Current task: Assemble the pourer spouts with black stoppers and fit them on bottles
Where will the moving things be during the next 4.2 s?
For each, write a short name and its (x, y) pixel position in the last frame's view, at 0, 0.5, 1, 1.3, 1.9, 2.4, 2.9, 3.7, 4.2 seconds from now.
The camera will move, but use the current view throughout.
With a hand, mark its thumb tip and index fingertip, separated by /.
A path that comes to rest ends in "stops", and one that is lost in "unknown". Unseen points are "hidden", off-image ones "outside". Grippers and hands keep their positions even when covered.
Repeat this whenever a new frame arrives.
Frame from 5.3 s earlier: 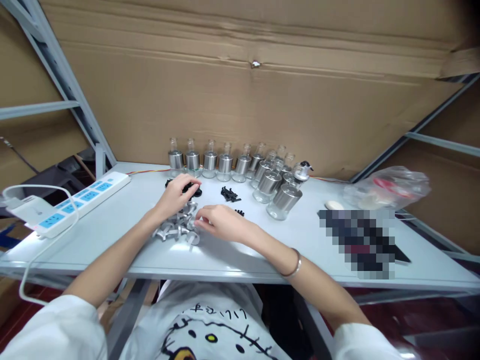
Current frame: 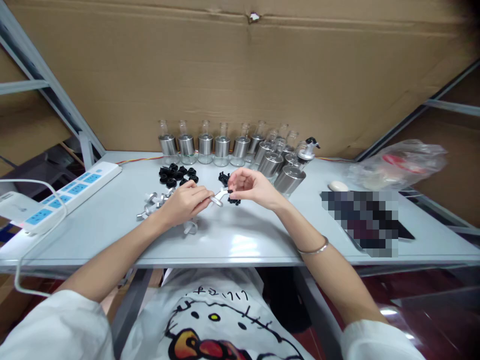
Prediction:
left hand: (211, 198)/(214, 199) (211, 198)/(213, 197) (211, 198)/(213, 197) (210, 198)/(215, 198) (211, 199)/(216, 199) (211, 200)/(216, 200) (212, 201)/(214, 202) (207, 198)/(205, 206) (214, 200)/(211, 207)
right hand: (230, 199)/(232, 183) (229, 199)/(227, 182) (228, 188)/(219, 182) (231, 192)/(215, 188) (232, 196)/(219, 193) (231, 195)/(221, 194) (229, 194)/(220, 193) (228, 186)/(220, 188) (217, 198)/(212, 195)

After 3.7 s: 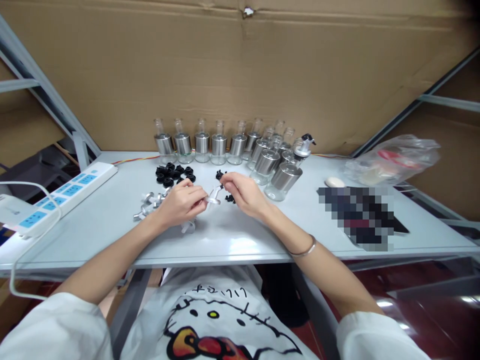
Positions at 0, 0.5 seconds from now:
right hand: (225, 184)/(217, 187) (214, 197)/(210, 194)

